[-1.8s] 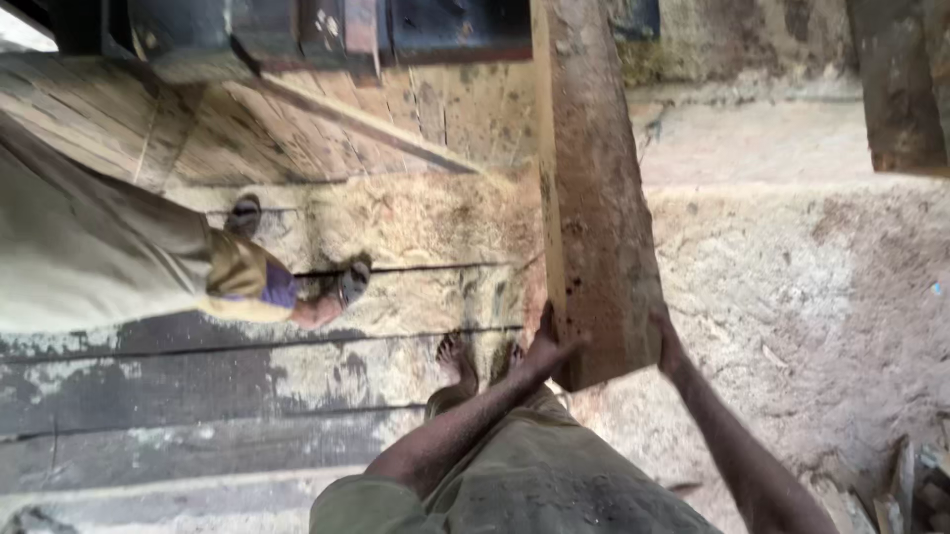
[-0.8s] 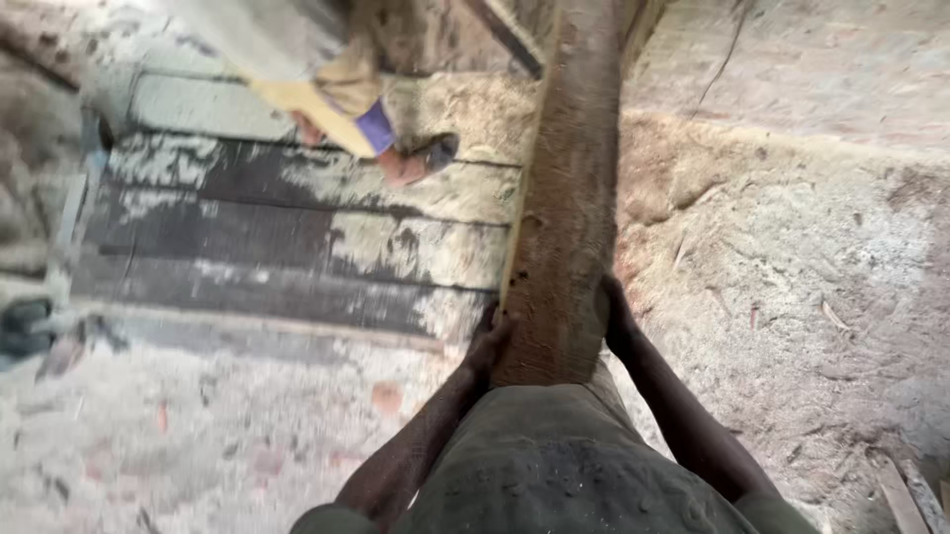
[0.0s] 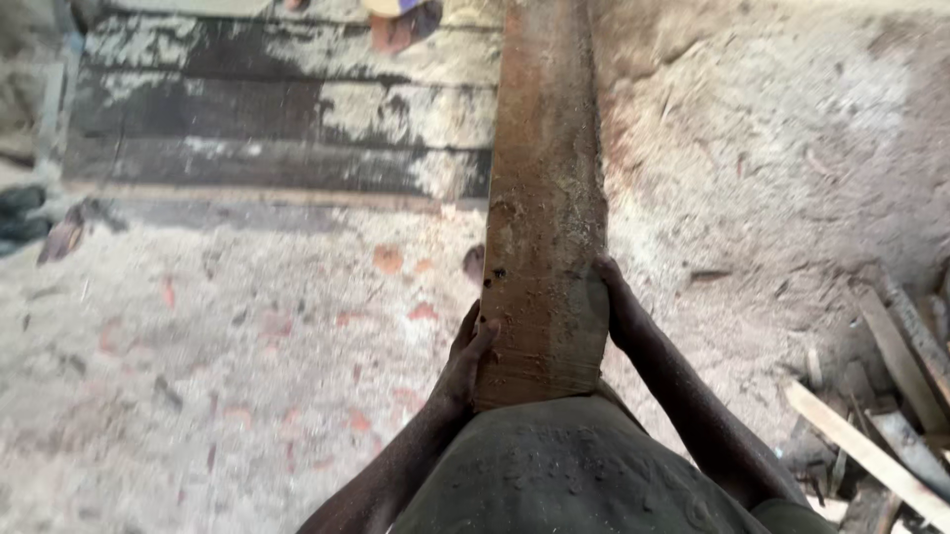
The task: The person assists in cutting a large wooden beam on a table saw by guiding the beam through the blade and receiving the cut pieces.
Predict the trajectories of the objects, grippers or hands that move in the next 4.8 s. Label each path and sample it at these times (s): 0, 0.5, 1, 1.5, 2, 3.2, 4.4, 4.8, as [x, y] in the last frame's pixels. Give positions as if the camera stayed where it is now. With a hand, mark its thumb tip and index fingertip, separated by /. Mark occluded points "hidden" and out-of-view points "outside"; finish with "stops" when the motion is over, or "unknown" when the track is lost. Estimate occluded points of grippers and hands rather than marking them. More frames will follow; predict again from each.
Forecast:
long wooden beam: [545, 200] [529, 313] [508, 259] [502, 218] [493, 200] [492, 141] [494, 56] [497, 26]
left hand: [497, 316]/[486, 293] [481, 464]/[476, 411] [458, 403]/[450, 364] [448, 349]/[434, 324] [443, 325]/[431, 304] [449, 253]/[432, 242] [456, 148]/[439, 156] [458, 119]/[443, 129]
right hand: [604, 257]/[583, 275] [596, 366]/[570, 357] [573, 323]/[548, 319] [561, 287]/[546, 299] [549, 202]/[589, 168] [444, 57]/outside outside outside

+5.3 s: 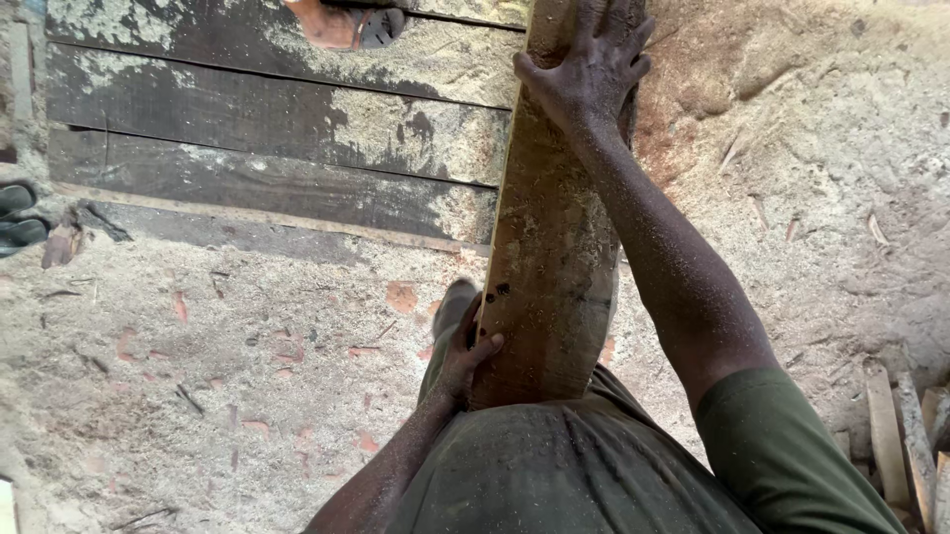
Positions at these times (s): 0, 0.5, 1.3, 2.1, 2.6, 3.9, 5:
long wooden beam: [558, 200] [569, 145] [595, 25] outside outside outside outside
left hand: [504, 335]/[495, 305] [512, 284]/[491, 251] [539, 174]/[512, 151] [566, 59]/[535, 52] [570, 13]/[538, 18] outside outside
right hand: [518, 64]/outside [530, 1]/outside outside outside outside outside outside

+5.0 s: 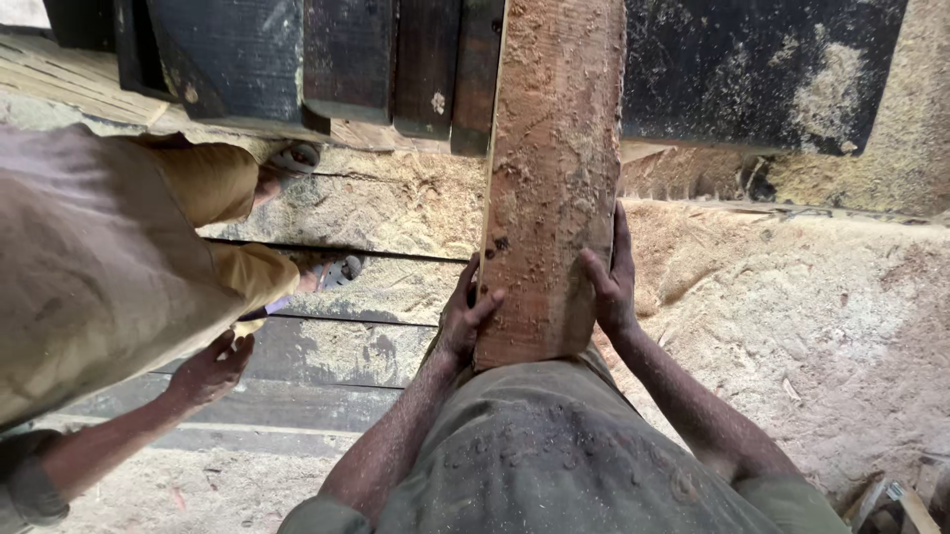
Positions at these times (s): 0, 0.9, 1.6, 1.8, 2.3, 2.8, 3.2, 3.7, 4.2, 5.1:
long wooden beam: [554, 178] [573, 48] outside outside outside outside outside outside outside hidden
left hand: [507, 293]/[476, 250] [386, 16]/outside [392, 8]/outside [396, 12]/outside [388, 10]/outside [392, 11]/outside [395, 17]/outside [388, 14]/outside [389, 10]/outside outside
right hand: [585, 256]/[621, 205] [628, 105]/[657, 70] [640, 25]/outside [640, 13]/outside outside outside outside outside outside [648, 200]/[688, 153]

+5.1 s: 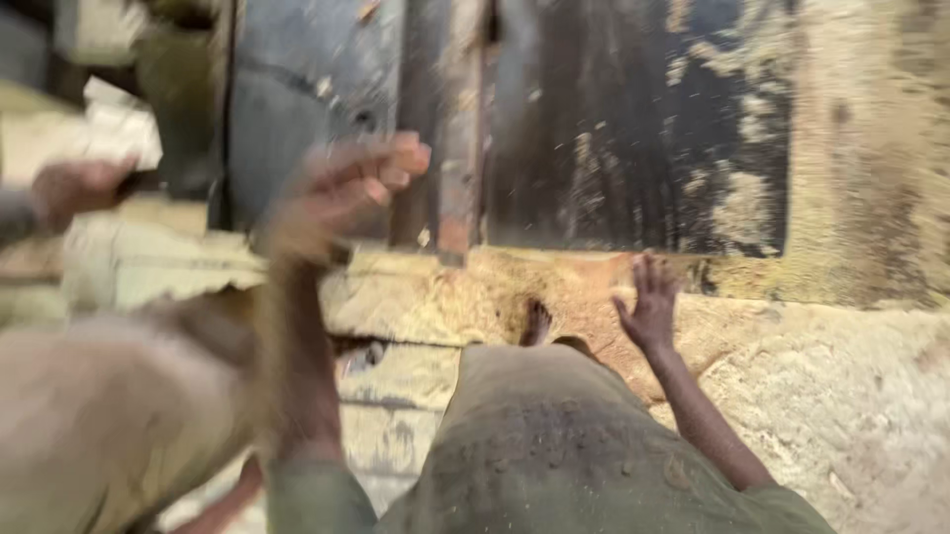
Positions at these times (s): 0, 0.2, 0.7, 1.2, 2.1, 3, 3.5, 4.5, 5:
long wooden beam: hidden hidden hidden [602, 107] outside outside outside outside outside
left hand: [402, 153]/[357, 104] [340, 141]/[293, 66] outside/[661, 466] [554, 272]/[517, 230] outside outside outside outside outside
right hand: [613, 296]/[637, 257] [623, 277]/[649, 238] [624, 160]/[659, 116] [635, 100]/[673, 72] outside outside outside outside outside

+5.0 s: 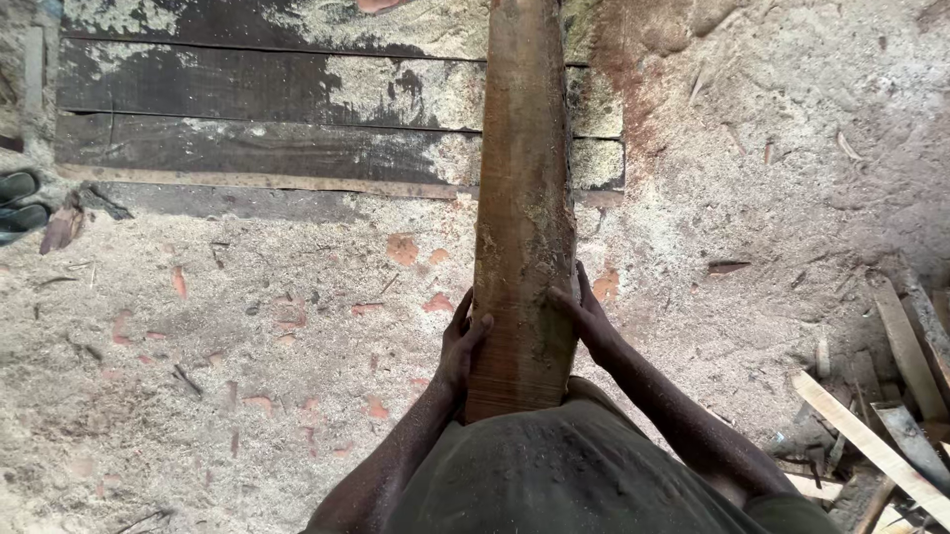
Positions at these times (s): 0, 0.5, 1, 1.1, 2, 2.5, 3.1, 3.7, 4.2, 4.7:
long wooden beam: [524, 208] [529, 171] [533, 126] [530, 114] [535, 70] [540, 27] outside outside outside outside
left hand: [491, 314]/[473, 290] [494, 274]/[477, 255] [499, 227]/[479, 215] [497, 214]/[479, 205] [502, 154]/[483, 157] [506, 107]/[486, 116] [510, 46]/[487, 61] outside/[493, 11] outside outside
right hand: [557, 293]/[581, 263] [558, 259]/[583, 235] [515, 69]/outside [494, 52]/outside [497, 1]/outside outside outside outside outside outside

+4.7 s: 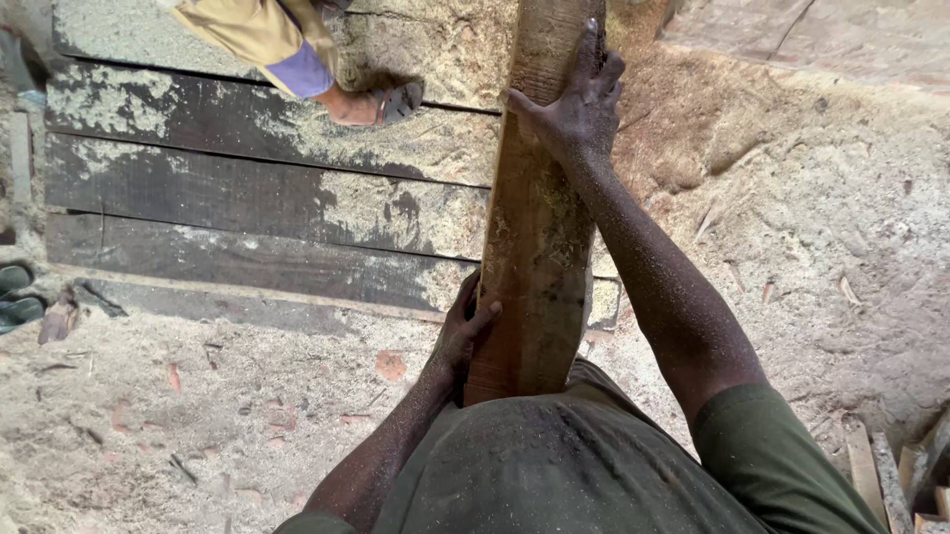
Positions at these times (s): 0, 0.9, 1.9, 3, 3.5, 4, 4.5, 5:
long wooden beam: [542, 197] [562, 93] outside outside outside outside outside outside
left hand: [503, 304]/[483, 271] [526, 199]/[496, 179] [544, 70]/[512, 63] outside outside outside outside outside
right hand: [510, 103]/[599, 33] [533, 5]/outside outside outside outside outside outside outside

